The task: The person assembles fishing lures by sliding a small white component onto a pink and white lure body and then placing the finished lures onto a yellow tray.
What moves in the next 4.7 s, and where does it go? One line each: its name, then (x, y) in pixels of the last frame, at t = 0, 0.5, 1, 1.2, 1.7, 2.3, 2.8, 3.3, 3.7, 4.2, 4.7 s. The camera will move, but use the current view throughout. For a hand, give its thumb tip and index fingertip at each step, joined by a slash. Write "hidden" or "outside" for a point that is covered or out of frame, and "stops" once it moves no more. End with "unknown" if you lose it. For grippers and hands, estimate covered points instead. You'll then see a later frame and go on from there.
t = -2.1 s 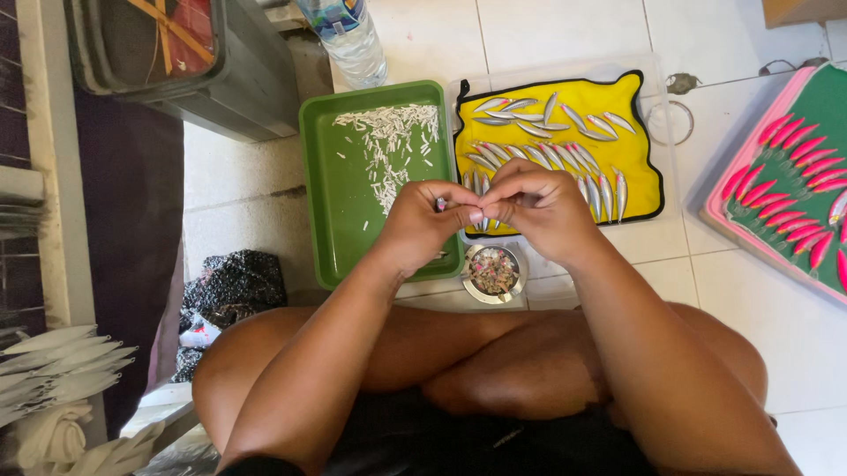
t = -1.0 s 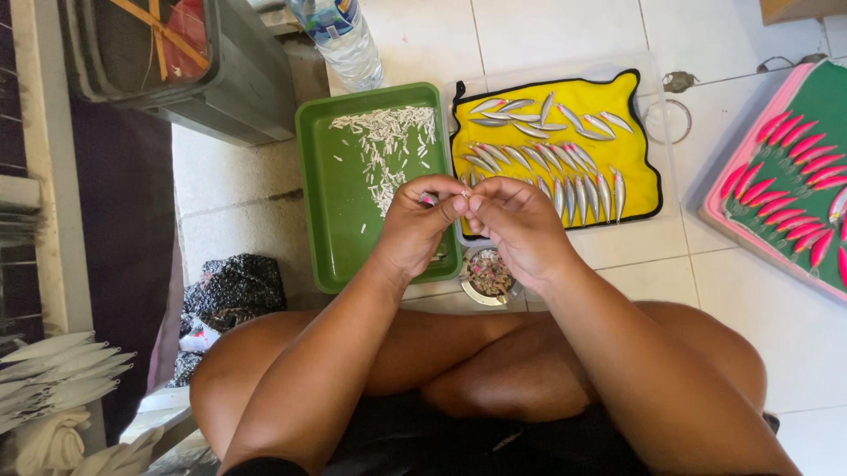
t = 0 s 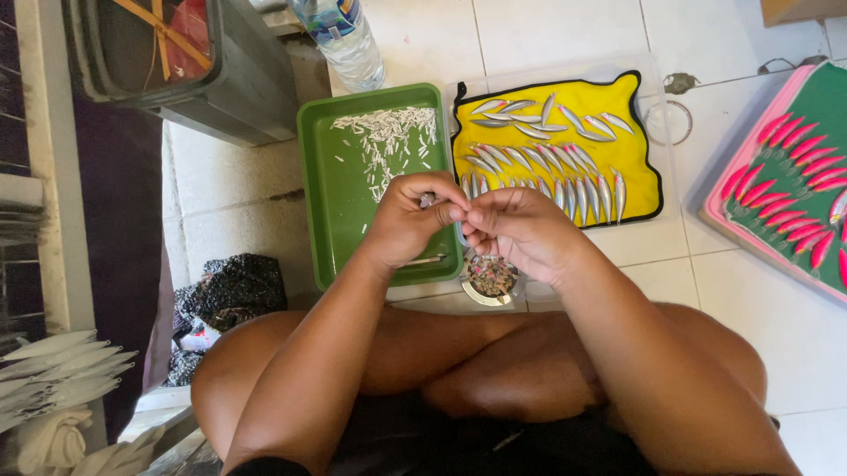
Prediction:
pink and silver fishing lure: (427, 200) (437, 174) (453, 183) (449, 180) (448, 181) (449, 180) (446, 181) (438, 184) (447, 182) (451, 182) (457, 181)
left hand: (472, 209)/(472, 205) (438, 184)/(463, 166) (459, 188)/(463, 158) (457, 185)/(456, 166) (455, 182)/(457, 171) (459, 185)/(462, 166) (462, 189)/(458, 163) (457, 191)/(452, 170) (461, 191)/(455, 160) (455, 184)/(456, 160) (463, 189)/(469, 160)
right hand: (469, 217)/(462, 216) (472, 198)/(472, 194) (480, 183)/(477, 178) (477, 185)/(474, 185) (479, 182)/(468, 182) (479, 182)/(470, 183) (473, 184)/(465, 187) (471, 187)/(460, 190) (467, 191)/(472, 185) (467, 203)/(472, 195) (469, 203)/(478, 197)

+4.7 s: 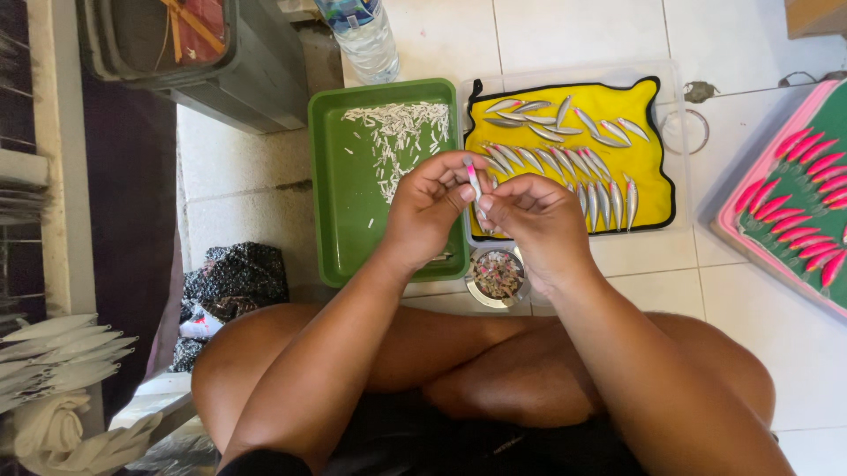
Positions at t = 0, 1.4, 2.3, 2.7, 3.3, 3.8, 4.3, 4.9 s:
pink and silver fishing lure: (474, 180) (478, 186) (472, 190) (595, 82) (612, 147) (612, 164) stops
pink and silver fishing lure: (607, 140) (607, 140) (607, 140) (607, 140) (607, 140) (607, 140) (560, 155) (421, 162)
left hand: (481, 189)/(488, 159) (477, 192)/(481, 155) (475, 196)/(476, 170) (447, 166)/(450, 148) (453, 175)/(459, 164) (461, 185)/(467, 175) (481, 189)/(489, 177) (424, 169)/(429, 171)
right hand: (484, 203)/(493, 197) (486, 200)/(496, 197) (477, 202)/(489, 195) (595, 94)/(599, 80) (624, 161)/(616, 155) (635, 142)/(626, 141) (578, 161)/(561, 157) (510, 206)/(503, 194)

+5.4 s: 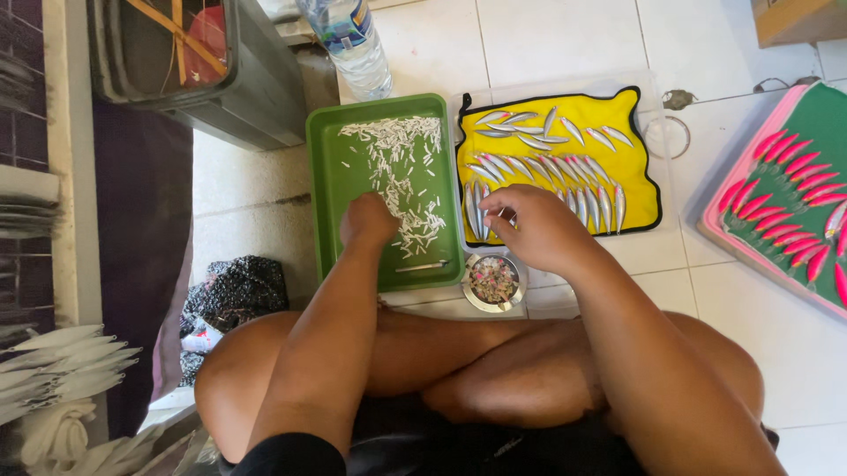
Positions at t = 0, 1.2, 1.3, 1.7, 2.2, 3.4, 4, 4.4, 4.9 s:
pink and silver fishing lure: hidden (439, 200) (434, 203) (432, 201) (430, 198) (435, 200) (433, 199) (418, 191) (412, 190)
left hand: (387, 221)/(383, 220) (460, 207)/(464, 198) (454, 210)/(458, 202) (399, 197)/(407, 189) (466, 191)/(470, 183) (474, 202)/(472, 199) (472, 201)/(470, 198) (456, 189)/(453, 187) (449, 187)/(446, 183)
right hand: (492, 219)/(483, 210) (464, 198)/(462, 188) (463, 197)/(461, 189) (471, 191)/(474, 181) (473, 191)/(466, 202) (469, 200)/(461, 194) (470, 199)/(464, 196) (484, 210)/(475, 210) (494, 283)/(490, 288)

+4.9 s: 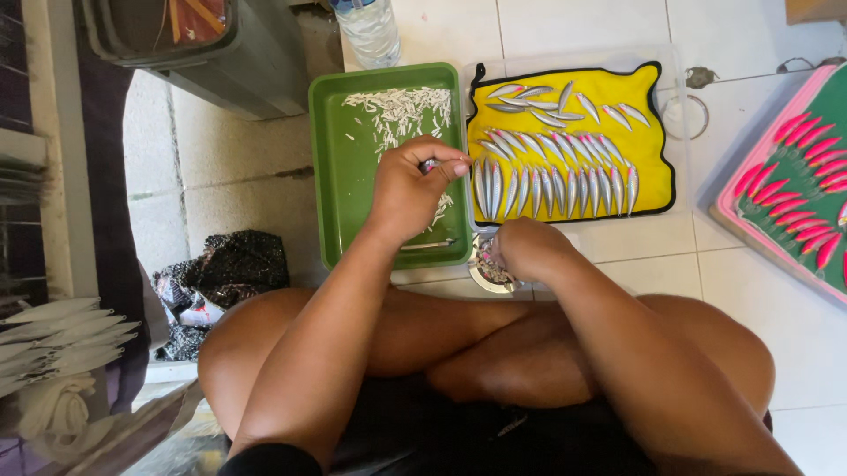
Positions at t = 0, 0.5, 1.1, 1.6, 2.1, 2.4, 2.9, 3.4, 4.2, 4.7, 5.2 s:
pink and silver fishing lure: (430, 165) (432, 165) (435, 169) (454, 178) (462, 175) (473, 158) (490, 160) stops
left hand: (470, 163)/(467, 158) (474, 163)/(470, 158) (481, 173)/(480, 165) (497, 186)/(497, 175) (505, 187)/(506, 167) (477, 165)/(504, 136) (485, 162)/(488, 147) (492, 163)/(498, 153) (501, 168)/(502, 146) (498, 169)/(500, 145) (496, 167)/(498, 137)
right hand: (506, 264)/(501, 269) (515, 270)/(501, 269) (500, 236)/(485, 256) (510, 191)/(493, 188) (505, 189)/(497, 185) (519, 177)/(518, 169) (523, 172)/(520, 168) (521, 171)/(512, 167) (524, 169)/(515, 164) (517, 168)/(515, 163) (516, 170)/(507, 166)

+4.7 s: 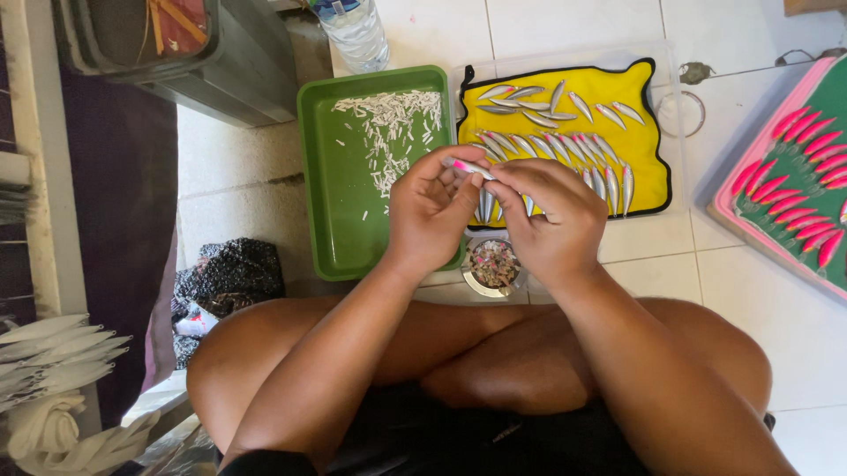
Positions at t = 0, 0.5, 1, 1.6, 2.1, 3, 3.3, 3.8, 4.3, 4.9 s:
pink and silver fishing lure: (471, 168) (465, 166) (472, 183) (475, 187) (473, 182) (606, 90) (614, 131) (613, 142) stops
pink and silver fishing lure: (610, 115) (610, 115) (610, 115) (610, 115) (610, 115) (610, 115) (610, 115) (610, 115) (554, 115) (376, 139)
left hand: (479, 177)/(480, 152) (477, 175)/(478, 145) (472, 179)/(482, 145) (478, 185)/(488, 150) (479, 184)/(487, 150) (435, 155)/(439, 132) (458, 166)/(457, 149) (462, 171)/(463, 155) (475, 173)/(468, 143) (384, 148)/(393, 148)
right hand: (496, 177)/(492, 173) (495, 179)/(484, 176) (486, 189)/(489, 184) (484, 192)/(493, 193) (484, 194)/(507, 195) (611, 99)/(612, 89) (622, 140)/(624, 135) (624, 132)/(621, 132) (598, 116)/(586, 113) (491, 200)/(486, 184)

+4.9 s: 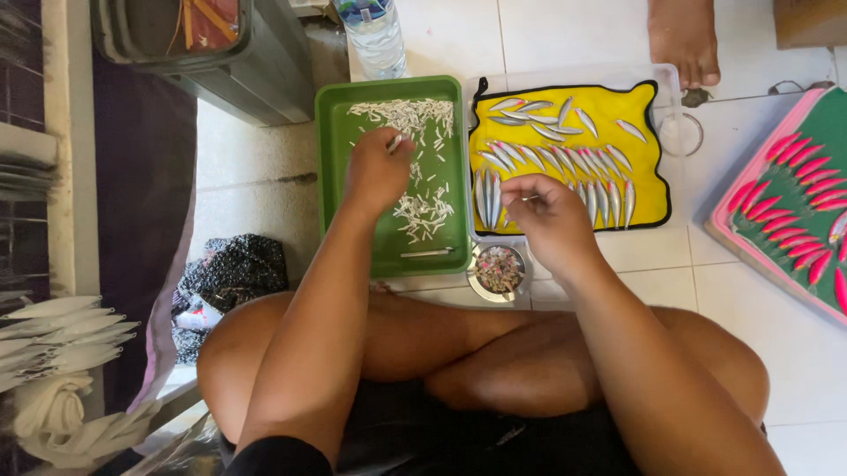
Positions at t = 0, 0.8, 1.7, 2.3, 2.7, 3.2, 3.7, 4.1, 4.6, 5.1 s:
pink and silver fishing lure: (396, 141) hidden hidden hidden hidden (422, 193) (440, 196) (440, 188) stops
left hand: (403, 150)/(411, 151) (400, 204)/(398, 209) (407, 212)/(407, 212) (407, 206)/(402, 211) (406, 196)/(408, 201) (426, 199)/(428, 201) (460, 210)/(461, 205) (465, 198)/(465, 188) (467, 193)/(468, 184) (464, 188)/(466, 183)
right hand: (508, 203)/(503, 188) (493, 210)/(484, 201) (475, 218)/(470, 212) (474, 221)/(466, 216) (474, 221)/(467, 215) (475, 215)/(467, 209) (473, 212)/(461, 198) (472, 206)/(471, 188) (475, 194)/(464, 182) (472, 191)/(463, 186)

